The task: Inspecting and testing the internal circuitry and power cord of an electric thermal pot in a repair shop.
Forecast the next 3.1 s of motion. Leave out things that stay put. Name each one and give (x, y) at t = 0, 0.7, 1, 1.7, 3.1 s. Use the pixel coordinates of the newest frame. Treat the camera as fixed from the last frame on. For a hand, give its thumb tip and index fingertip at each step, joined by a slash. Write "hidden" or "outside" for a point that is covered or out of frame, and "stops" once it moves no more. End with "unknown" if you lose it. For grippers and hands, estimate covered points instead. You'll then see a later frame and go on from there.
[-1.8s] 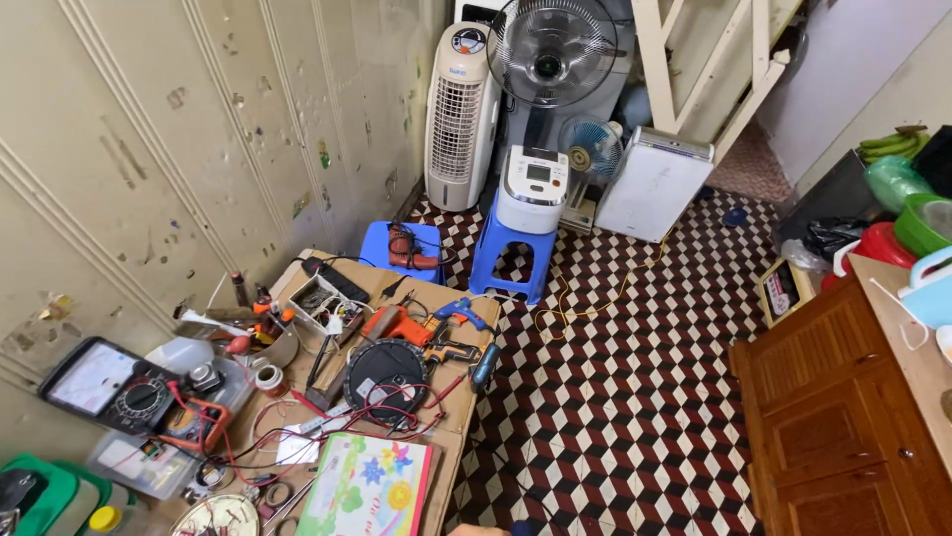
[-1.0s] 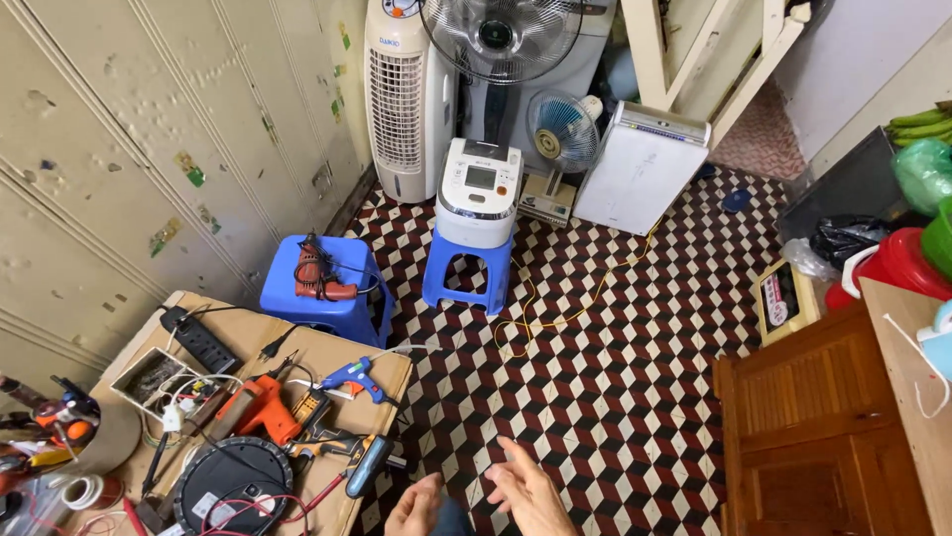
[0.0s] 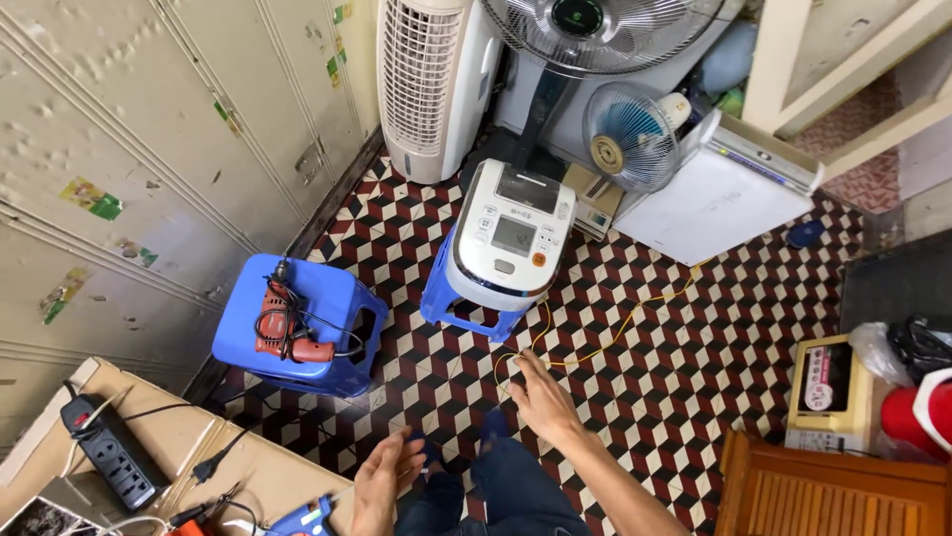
left hand: (395, 436)/(409, 433) (409, 416)/(417, 415) (413, 408)/(419, 408) (432, 380)/(440, 385) (434, 380)/(443, 385)
right hand: (511, 383)/(519, 356) (496, 331)/(494, 304) (495, 339)/(483, 312) (499, 344)/(487, 315) (501, 335)/(496, 305)

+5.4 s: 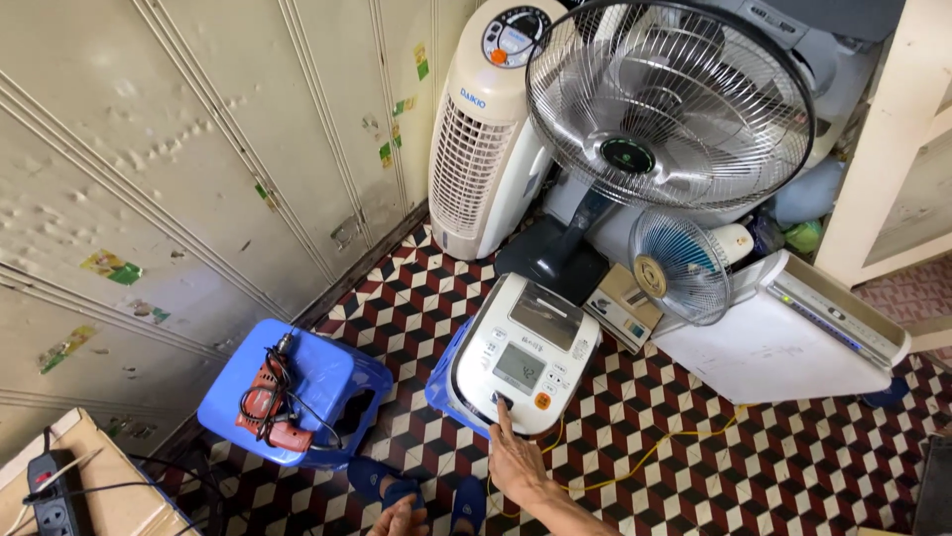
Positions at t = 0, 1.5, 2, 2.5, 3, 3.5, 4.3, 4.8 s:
right hand: (496, 455)/(501, 435) (497, 470)/(500, 433) (499, 469)/(503, 431) (499, 469)/(503, 431) (499, 469)/(503, 430) (500, 468)/(504, 428) (507, 469)/(511, 432) (505, 471)/(510, 481)

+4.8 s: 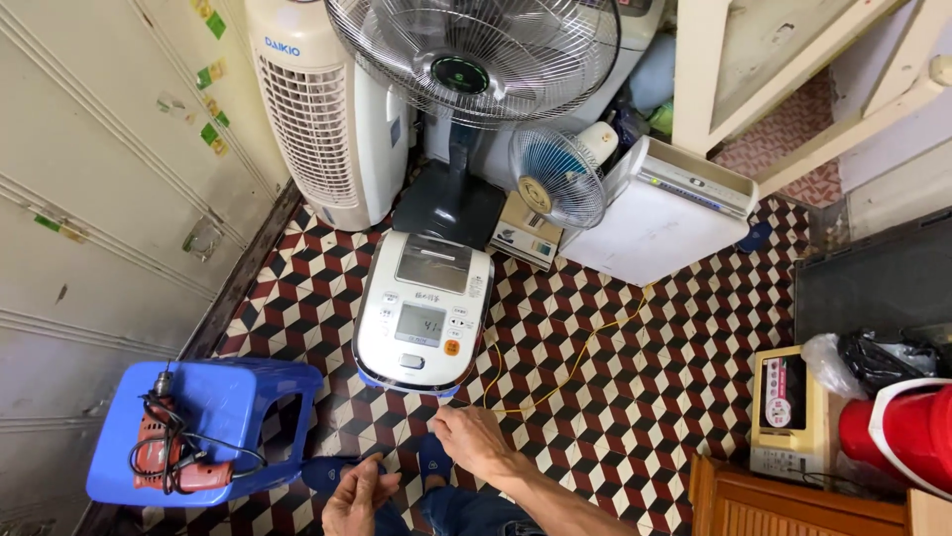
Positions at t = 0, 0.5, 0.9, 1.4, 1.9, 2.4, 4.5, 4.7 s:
left hand: (371, 465)/(381, 463) (347, 463)/(373, 465) (330, 482)/(355, 483) outside outside outside outside outside
right hand: (431, 423)/(440, 430) (428, 421)/(446, 445) (404, 444)/(421, 466) (357, 503)/(382, 522) outside outside outside outside

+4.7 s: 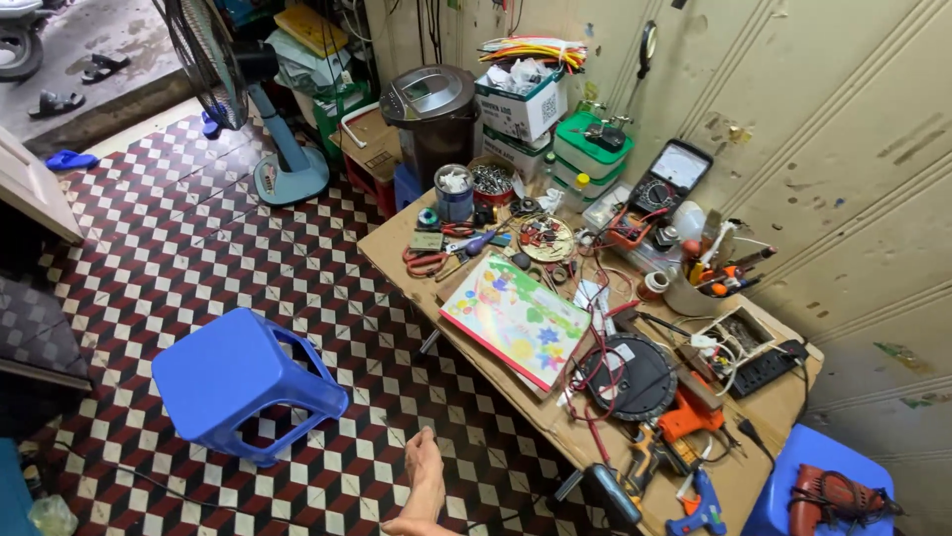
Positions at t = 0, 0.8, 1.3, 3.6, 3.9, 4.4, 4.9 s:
left hand: (432, 436)/(429, 440) (342, 468)/(358, 472) (421, 405)/(428, 408) (547, 406)/(556, 407) outside outside outside
right hand: (425, 520)/(413, 491) (441, 443)/(454, 427) (512, 445)/(522, 434) (564, 496)/(575, 506) outside outside outside

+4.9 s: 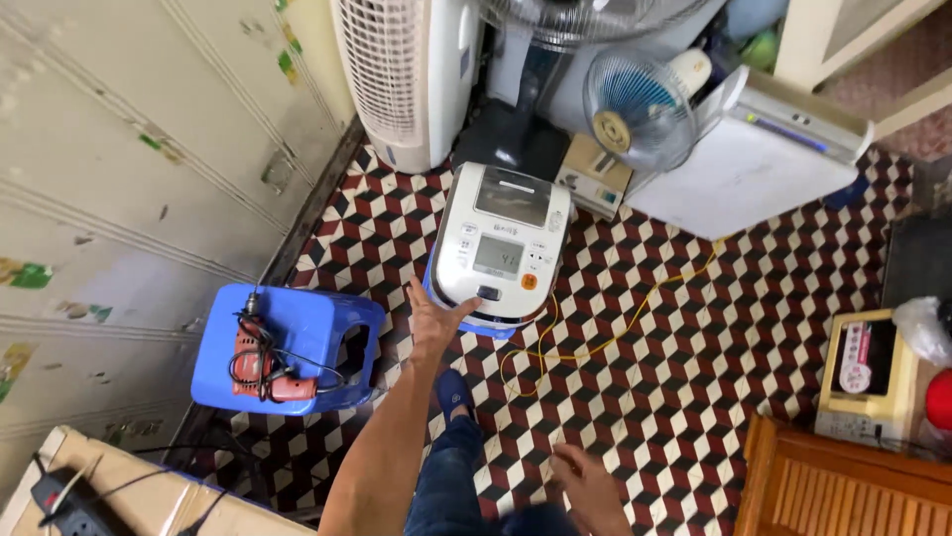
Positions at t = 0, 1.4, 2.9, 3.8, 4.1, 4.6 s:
white electric rice cooker with hinged lid: (500, 246) (497, 243) (498, 226) (486, 206) (489, 203) (490, 199)
left hand: (479, 306)/(409, 282) (482, 299)/(417, 269) (490, 139)/(461, 119) (480, 146)/(457, 124) stops
right hand: (553, 463)/(557, 453) (557, 407)/(558, 404) (543, 384)/(543, 382) (478, 323)/(476, 314) (480, 304)/(499, 316) (499, 294)/(502, 306)

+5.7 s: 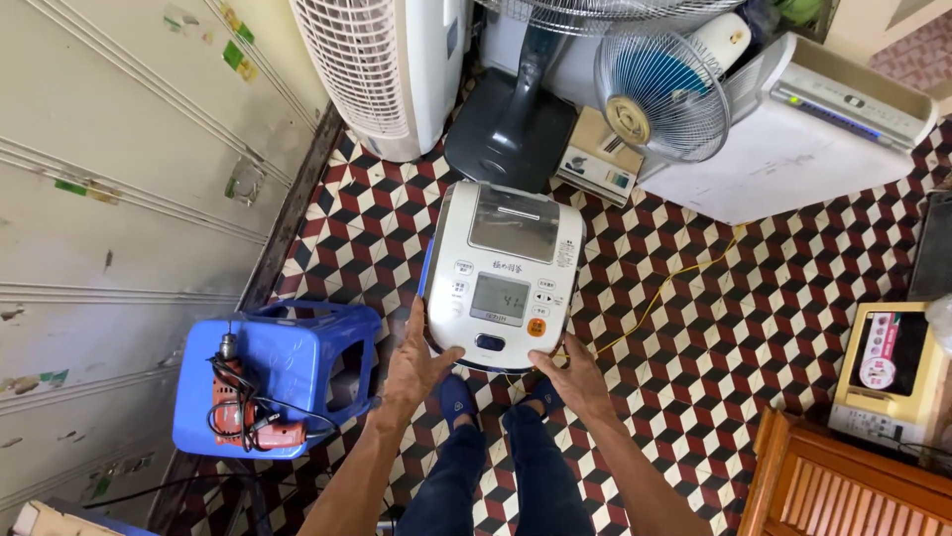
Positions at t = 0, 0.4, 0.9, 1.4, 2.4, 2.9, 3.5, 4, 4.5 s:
left hand: (464, 353)/(415, 298) (463, 355)/(416, 299) (458, 361)/(410, 314) (428, 415)/(414, 406) outside/(420, 523) outside outside/(437, 519) (469, 487)/(459, 469) (470, 490)/(463, 471)
right hand: (532, 356)/(550, 340) (528, 359)/(567, 332) (542, 379)/(560, 358) (581, 437)/(580, 442) (512, 484)/(514, 452) (506, 492)/(507, 458) (526, 491)/(526, 459) (539, 501)/(542, 468) (540, 507)/(544, 473)

